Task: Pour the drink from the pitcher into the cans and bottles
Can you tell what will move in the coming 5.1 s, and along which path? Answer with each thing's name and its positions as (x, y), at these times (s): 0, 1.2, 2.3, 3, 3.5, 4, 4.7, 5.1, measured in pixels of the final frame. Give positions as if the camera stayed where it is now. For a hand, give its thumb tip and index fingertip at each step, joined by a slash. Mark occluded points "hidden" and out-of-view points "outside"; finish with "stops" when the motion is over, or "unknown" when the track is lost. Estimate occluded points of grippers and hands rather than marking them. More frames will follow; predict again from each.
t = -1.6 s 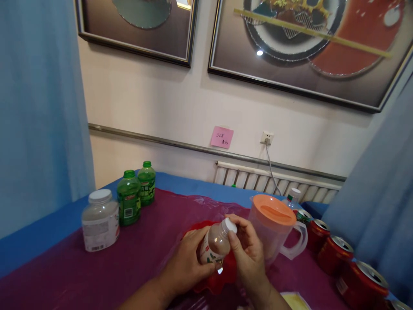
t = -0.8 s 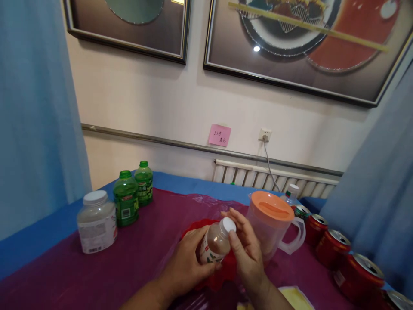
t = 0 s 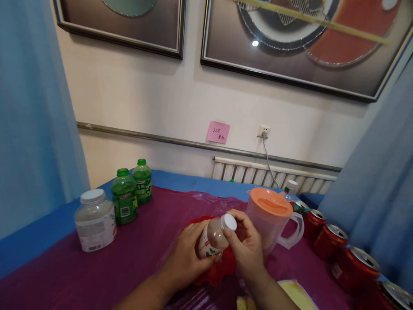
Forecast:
clear bottle with green leaf label and white cap: (215, 238) (215, 237) (215, 236) (215, 233) (217, 233) (211, 228) (200, 220) (212, 225)
left hand: (215, 258)/(217, 226) (214, 259)/(219, 228) (217, 256)/(217, 223) (215, 254)/(217, 223) (216, 250)/(215, 220) (212, 244)/(209, 216) (206, 223)/(197, 212) (210, 239)/(203, 212)
right hand: (224, 229)/(228, 215) (224, 228)/(226, 216) (224, 231)/(234, 209) (230, 227)/(230, 209) (226, 225)/(228, 210) (225, 226)/(233, 203) (224, 226)/(226, 210) (206, 239)/(220, 203)

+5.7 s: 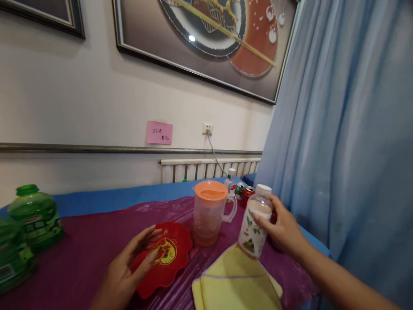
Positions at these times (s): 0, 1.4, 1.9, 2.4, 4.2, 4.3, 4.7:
clear bottle with green leaf label and white cap: (256, 223) (237, 196) stops
clear bottle with white and pink label: outside outside outside outside (130, 218) (136, 228) (152, 238)
white bottle cap: outside outside outside outside (137, 197) (152, 211) (175, 231)
left hand: (154, 247)/(153, 228) (155, 253)/(155, 235) (153, 255)/(155, 239) (137, 245)/(137, 234) (138, 229)/(123, 216) (141, 238)/(128, 219) (143, 253)/(144, 227)
right hand: (252, 213)/(257, 196) (236, 195)/(241, 187) (244, 195)/(246, 191) outside unknown

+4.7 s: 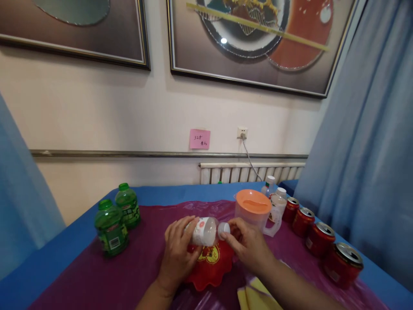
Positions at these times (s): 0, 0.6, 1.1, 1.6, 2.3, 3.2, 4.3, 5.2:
clear bottle with white and pink label: (205, 232) (209, 236) (210, 237) (210, 232) (202, 230) (205, 235) (209, 240) (210, 240)
white bottle cap: (224, 230) (231, 239) (232, 242) (247, 256) (226, 303) hidden hidden hidden
plastic pitcher with orange lid: (251, 217) (251, 217) (251, 217) (251, 217) (251, 217) (251, 216) (238, 208) (237, 207)
left hand: (198, 242)/(199, 221) (202, 244)/(205, 225) (200, 242)/(207, 225) (205, 244)/(202, 221) (206, 242)/(199, 228) (207, 249)/(203, 231) (210, 259)/(206, 239) (211, 259)/(206, 241)
right hand: (223, 234)/(225, 230) (232, 246)/(228, 238) (234, 245)/(230, 238) (250, 264)/(243, 250) (269, 255)/(268, 247) (271, 195)/(273, 207) (240, 181)/(259, 184) (236, 182)/(253, 182)

